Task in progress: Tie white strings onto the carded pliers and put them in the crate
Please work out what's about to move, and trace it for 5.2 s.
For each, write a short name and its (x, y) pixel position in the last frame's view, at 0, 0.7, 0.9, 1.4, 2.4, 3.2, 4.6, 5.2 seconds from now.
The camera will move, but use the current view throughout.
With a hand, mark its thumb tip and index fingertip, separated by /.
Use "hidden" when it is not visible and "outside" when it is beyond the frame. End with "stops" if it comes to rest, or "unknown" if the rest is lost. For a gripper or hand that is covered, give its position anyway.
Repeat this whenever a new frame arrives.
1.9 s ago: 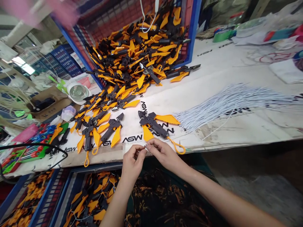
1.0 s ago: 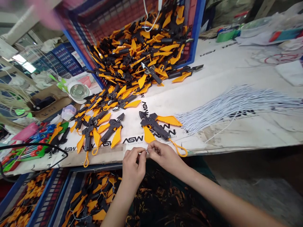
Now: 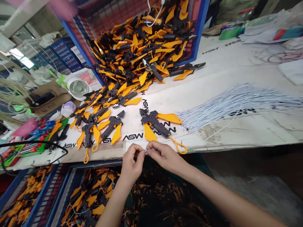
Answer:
black and orange plier-shaped tool: (155, 123) (155, 123) (155, 123) (156, 124) (149, 123) (148, 122) stops
white string: (145, 151) (144, 153) (140, 154) (150, 143) (159, 138) (168, 131) (171, 153) (172, 156)
left hand: (142, 151)/(143, 153) (138, 149)/(141, 149) (132, 149)/(134, 150) (142, 143)/(148, 139) (162, 127)/(163, 125) (163, 123)/(162, 127) (157, 126)/(158, 128) (162, 126)/(162, 129)
right hand: (147, 150)/(148, 154) (147, 149)/(149, 153) (147, 150)/(149, 154) (179, 140)/(172, 138) (161, 153)/(154, 152) (180, 127)/(173, 122) (173, 129)/(168, 129) (173, 129)/(169, 129)

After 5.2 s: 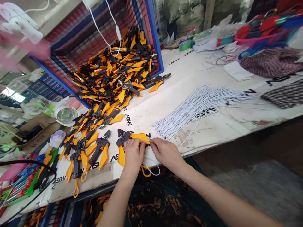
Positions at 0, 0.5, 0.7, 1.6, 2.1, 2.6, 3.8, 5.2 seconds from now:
white string: (156, 172) (155, 170) (156, 168) (166, 135) (142, 155) (135, 161) (138, 158) (133, 161)
left hand: (143, 142)/(143, 145) (145, 142)/(147, 145) (146, 142)/(148, 145) (139, 138)/(144, 135) (140, 155)/(143, 152) (131, 158)/(135, 159) (136, 157)/(136, 162) (130, 161)/(133, 162)
right hand: (153, 144)/(150, 144) (153, 143)/(150, 142) (154, 139)/(150, 138) (186, 117)/(185, 118) (142, 152)/(144, 157) (136, 160)/(138, 160) (139, 157)/(139, 162) (131, 162)/(136, 164)

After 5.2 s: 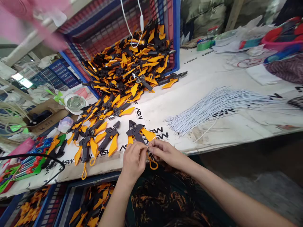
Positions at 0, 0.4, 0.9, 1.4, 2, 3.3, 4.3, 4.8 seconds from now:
black and orange plier-shaped tool: (109, 136) (109, 136) (109, 136) (109, 136) (109, 136) (107, 139) (143, 133) (143, 134)
white string: (148, 148) (145, 152) (151, 148) (152, 153) (148, 146) hidden hidden hidden
white string: (208, 129) (208, 129) (208, 129) (208, 129) hidden hidden (154, 157) (151, 159)
left hand: (145, 149)/(147, 149) (144, 151)/(144, 154) (144, 155)/(146, 150) (145, 153)/(146, 154) (152, 145)/(142, 137) (107, 146)/(105, 140) (151, 158)/(147, 150) (150, 159)/(146, 152)
right hand: (148, 149)/(150, 151) (145, 150)/(149, 155) (149, 148)/(153, 154) (155, 151)/(159, 157) (196, 145)/(190, 139) unknown

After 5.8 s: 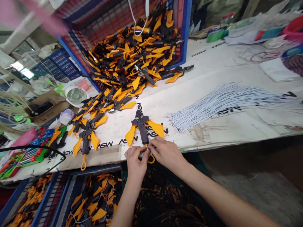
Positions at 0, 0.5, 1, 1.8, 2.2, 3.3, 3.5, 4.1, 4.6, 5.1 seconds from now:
white string: (149, 151) (147, 152) (142, 151) (130, 148) (131, 148) (131, 147) (130, 147) (130, 148) (116, 150) (123, 150)
left hand: (147, 150)/(147, 149) (143, 149)/(145, 148) (137, 149)/(139, 151) (127, 148)/(129, 147) (129, 148)/(130, 146) (129, 148)/(131, 146) (129, 148)/(131, 146) (130, 149)/(131, 146) (106, 153)/(108, 156) (118, 149)/(122, 149)
right hand: (151, 145)/(150, 147) (153, 146)/(148, 146) (148, 149)/(145, 146) (134, 140)/(135, 142) (133, 142)/(135, 143) (134, 143)/(135, 144) (133, 143)/(133, 144) (132, 144)/(132, 145) (135, 147)/(130, 143) (124, 150)/(125, 150)

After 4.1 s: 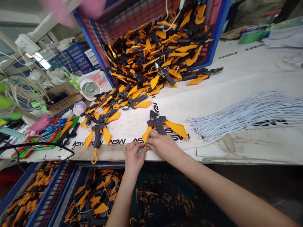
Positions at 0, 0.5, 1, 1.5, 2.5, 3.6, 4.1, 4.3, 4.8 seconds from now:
black and orange plier-shaped tool: (159, 127) (162, 125) (163, 125) stops
white string: (145, 148) (131, 147) (141, 149) (147, 153) (153, 151) (148, 155) (148, 158) (146, 145) (183, 146)
left hand: (144, 148)/(145, 146) (121, 149)/(122, 152) (137, 147)/(140, 147) (144, 152)/(147, 152) (150, 150)/(152, 153) (144, 153)/(145, 152) (141, 154)/(142, 157) (135, 148)/(136, 149) (179, 144)/(180, 134)
right hand: (148, 143)/(147, 144) (151, 147)/(146, 142) (144, 149)/(143, 148) (147, 150)/(149, 153) (155, 150)/(156, 151) (150, 153)/(152, 158) (155, 156)/(157, 160) (179, 147)/(171, 142) (186, 140)/(183, 142)

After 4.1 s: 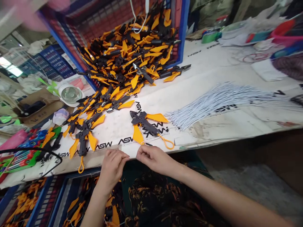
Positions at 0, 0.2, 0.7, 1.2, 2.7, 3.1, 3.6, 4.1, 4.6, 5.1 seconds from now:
black and orange plier-shaped tool: (144, 124) (144, 124) (146, 123) (139, 127) (139, 125) stops
white string: (133, 158) (131, 145) (163, 140) (163, 134) (161, 134) (160, 134) stops
left hand: (126, 156)/(127, 158) (120, 151)/(122, 151) (159, 139)/(159, 130) (146, 139)/(150, 135) (153, 127)/(152, 131) (153, 128)/(154, 131) (155, 126)/(155, 129) (155, 128)/(156, 131) (156, 128)/(156, 132) (158, 128)/(159, 131)
right hand: (138, 155)/(140, 158) (158, 142)/(152, 138) (165, 135)/(164, 137) (177, 133)/(172, 134) (172, 127)/(169, 124) (167, 126)/(165, 126) (163, 129)/(161, 129) (164, 130)/(161, 130) (164, 130)/(161, 130) (165, 130)/(161, 126)

